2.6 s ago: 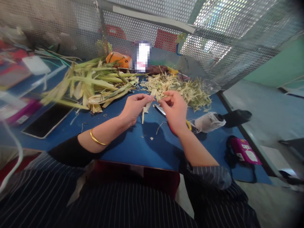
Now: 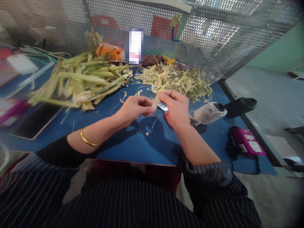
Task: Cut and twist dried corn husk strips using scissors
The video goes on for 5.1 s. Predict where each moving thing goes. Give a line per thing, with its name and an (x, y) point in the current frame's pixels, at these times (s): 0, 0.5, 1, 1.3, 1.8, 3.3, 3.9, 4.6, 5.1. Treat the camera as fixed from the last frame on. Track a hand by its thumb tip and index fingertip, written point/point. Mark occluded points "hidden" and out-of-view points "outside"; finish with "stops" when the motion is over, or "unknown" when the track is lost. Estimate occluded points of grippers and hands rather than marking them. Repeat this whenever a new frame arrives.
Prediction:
pale corn husk strip: (155, 102) (152, 97) (153, 97) (153, 97) (151, 96) (147, 95) stops
left hand: (156, 110)/(154, 105) (152, 103)/(150, 101) (154, 101)/(154, 101) (152, 100)/(151, 99) (150, 101)/(148, 101) (151, 97)/(148, 100) (152, 95)/(150, 101) (151, 96)/(146, 98) (152, 100)/(148, 101)
right hand: (159, 94)/(160, 95) (152, 101)/(153, 102) (153, 100)/(155, 102) (153, 100)/(154, 102) (151, 101)/(152, 104) (151, 101)/(151, 106) (151, 102)/(151, 107) (153, 102)/(150, 99) (151, 103)/(150, 105)

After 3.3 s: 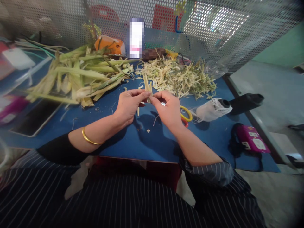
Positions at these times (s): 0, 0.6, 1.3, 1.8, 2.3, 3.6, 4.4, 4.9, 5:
right hand: (152, 97)/(153, 102) (152, 98)/(153, 103) (155, 98)/(152, 94) (153, 98)/(152, 101) (154, 98)/(160, 94) (156, 98)/(156, 99) (159, 96)/(162, 89) (155, 97)/(156, 98) (156, 96)/(156, 98)

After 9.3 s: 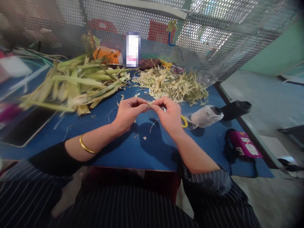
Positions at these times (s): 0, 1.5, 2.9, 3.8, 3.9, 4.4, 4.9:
scissors with red and yellow handles: (182, 121) (182, 121) (182, 121) (165, 115) (162, 114) (157, 116) (161, 99)
pale corn husk strip: (149, 104) (149, 103) (150, 104) (142, 94) (142, 94) (142, 96) (144, 96)
left hand: (150, 106)/(149, 105) (151, 103)/(149, 103) (150, 103)/(148, 103) (140, 94)/(140, 93) (141, 94)/(140, 93) (142, 95)/(141, 95) (144, 96)/(142, 96)
right hand: (153, 105)/(153, 106) (153, 105)/(151, 101) (163, 109)/(162, 105) (159, 125)/(163, 107) (156, 127)/(161, 110) (153, 126)/(156, 114) (161, 107)/(163, 97)

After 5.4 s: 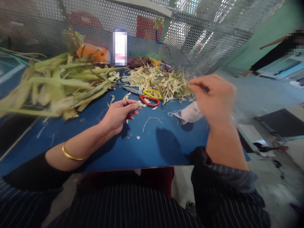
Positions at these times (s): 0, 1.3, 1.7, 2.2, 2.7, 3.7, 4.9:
scissors with red and yellow handles: (142, 94) (142, 94) (142, 94) (141, 95) (166, 83) (178, 95) (229, 98)
pale corn husk strip: (139, 104) (147, 121) (147, 126) (146, 124) (142, 119) (143, 126) (116, 110)
left hand: (141, 105)/(139, 105) (149, 121)/(149, 123) (150, 126)/(149, 127) (147, 126)/(145, 125) (142, 120)/(142, 119) (142, 127)/(142, 126) (115, 112)/(112, 114)
right hand: (187, 88)/(183, 86) (150, 137)/(149, 137) (138, 154)/(138, 153) (147, 99)/(148, 93) (166, 99)/(163, 82) (175, 102)/(182, 95) (212, 109)/(226, 94)

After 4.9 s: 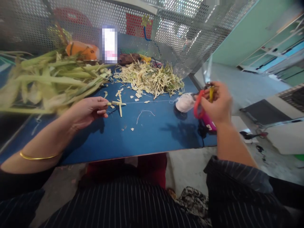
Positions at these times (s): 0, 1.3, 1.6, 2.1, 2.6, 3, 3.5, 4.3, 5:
scissors with red and yellow handles: (208, 87) (161, 118) (171, 117) stops
pale corn husk strip: (109, 103) (116, 106) (121, 108) (122, 111) (128, 103) (129, 105) (130, 103) (144, 94) hidden
left hand: (108, 105)/(105, 106) (119, 111)/(115, 111) (123, 110)/(121, 111) (123, 109)/(121, 112) (123, 107)/(123, 107) (124, 104)/(123, 100) (131, 94)/(130, 90) (121, 82)/(122, 77) (121, 101)/(122, 103)
right hand: (195, 98)/(206, 84) (158, 117)/(159, 114) (118, 111)/(120, 109) (122, 111)/(123, 111) (129, 104)/(131, 106) (129, 104)/(132, 106) (131, 101)/(132, 104) (142, 92)/(146, 97) (154, 90)/(154, 91)

